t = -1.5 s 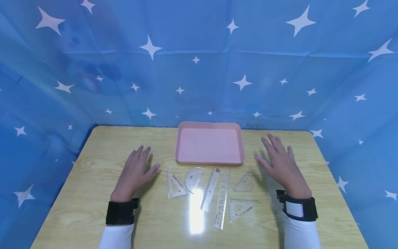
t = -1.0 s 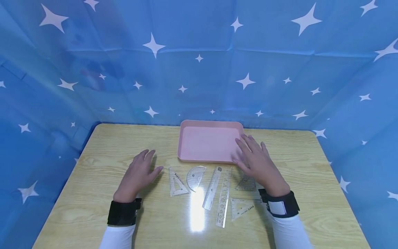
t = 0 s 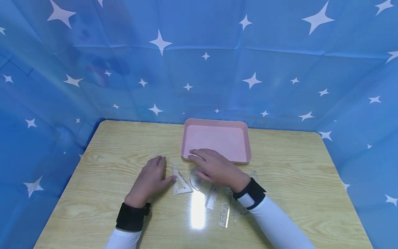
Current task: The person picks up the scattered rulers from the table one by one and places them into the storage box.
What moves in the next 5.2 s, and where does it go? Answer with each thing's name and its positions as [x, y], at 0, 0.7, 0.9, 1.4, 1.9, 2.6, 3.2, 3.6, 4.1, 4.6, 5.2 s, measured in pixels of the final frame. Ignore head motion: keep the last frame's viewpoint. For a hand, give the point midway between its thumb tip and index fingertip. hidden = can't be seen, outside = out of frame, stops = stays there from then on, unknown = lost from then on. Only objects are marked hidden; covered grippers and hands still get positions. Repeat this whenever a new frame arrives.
clear triangular set square: [180, 183] [180, 183] [179, 183] [177, 181] [176, 178] [175, 177] [174, 178] [173, 177] stops
left hand: [170, 166] [179, 177] [178, 177] [176, 178] [174, 185] [172, 185] [172, 183] [170, 183] [167, 181] [164, 179] [163, 174]
right hand: [190, 163] [183, 179] [183, 183] [181, 186] [180, 184] [180, 178] [181, 174] stops

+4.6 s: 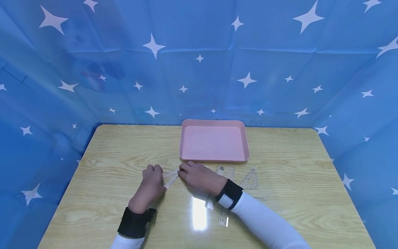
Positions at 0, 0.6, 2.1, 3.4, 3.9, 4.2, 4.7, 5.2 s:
clear triangular set square: [169, 178] [170, 177] [169, 174] [172, 173] [174, 171] [177, 168] [185, 160] [195, 150]
left hand: [163, 181] [162, 176] [164, 174] [167, 172] [170, 167] [173, 163] [180, 158] [189, 147]
right hand: [181, 175] [180, 175] [181, 175] [180, 172] [181, 166] [185, 163] [193, 156] [202, 146]

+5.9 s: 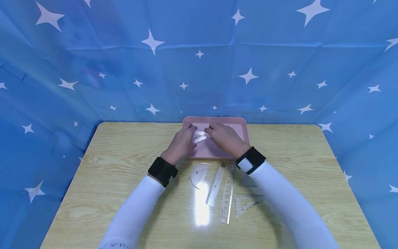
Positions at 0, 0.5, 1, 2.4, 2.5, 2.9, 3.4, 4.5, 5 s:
left hand: [196, 136] [197, 135] [195, 134] [199, 136] [199, 135] [197, 137] [194, 148] [196, 180] [196, 179]
right hand: [208, 133] [208, 132] [214, 134] [223, 159] [222, 160] [215, 162] [209, 164] [201, 174] [201, 176]

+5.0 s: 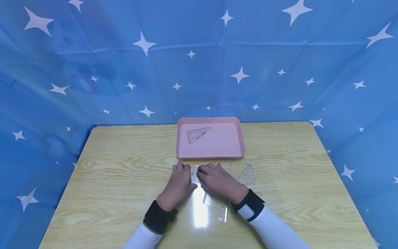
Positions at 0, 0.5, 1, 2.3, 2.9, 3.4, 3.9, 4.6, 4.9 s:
clear semicircular protractor: [195, 176] [194, 175] [194, 175] [195, 174] [195, 173] [195, 173] [195, 174] [198, 168] [200, 160]
left hand: [192, 180] [191, 179] [190, 176] [187, 170] [187, 168] [187, 171] [191, 176] [194, 163] [195, 157]
right hand: [197, 176] [197, 175] [199, 170] [197, 169] [197, 170] [198, 170] [198, 173] [200, 164] [201, 158]

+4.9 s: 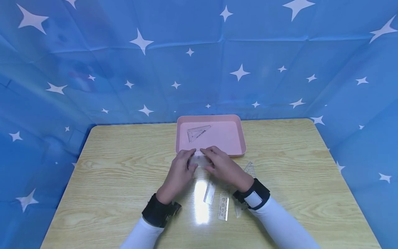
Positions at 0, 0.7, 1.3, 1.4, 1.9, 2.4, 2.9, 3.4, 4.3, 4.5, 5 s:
clear semicircular protractor: [200, 159] [201, 140] [199, 133] [198, 133] stops
left hand: [195, 156] [197, 139] [195, 134] [195, 134] [196, 135] [194, 137] [194, 137] [195, 135] [209, 170] [212, 178] [211, 185]
right hand: [201, 157] [203, 139] [214, 137] [217, 138] [232, 146] [235, 155] [238, 161] [227, 171] [219, 176] stops

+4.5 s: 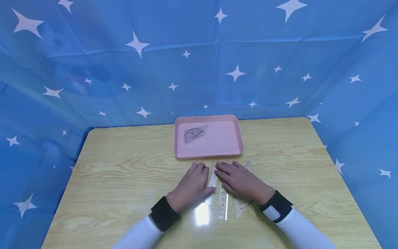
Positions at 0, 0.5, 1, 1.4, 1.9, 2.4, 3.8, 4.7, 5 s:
short clear straight ruler: [212, 182] [211, 180] [209, 177] [209, 176] [209, 175] [207, 174] [205, 172] [202, 151] [201, 143]
left hand: [210, 178] [210, 185] [203, 179] [202, 180] [200, 180] [199, 180] [195, 176] [190, 150] [190, 143]
right hand: [217, 176] [216, 178] [215, 178] [214, 173] [215, 171] [216, 171] [214, 169] [211, 151] [211, 142]

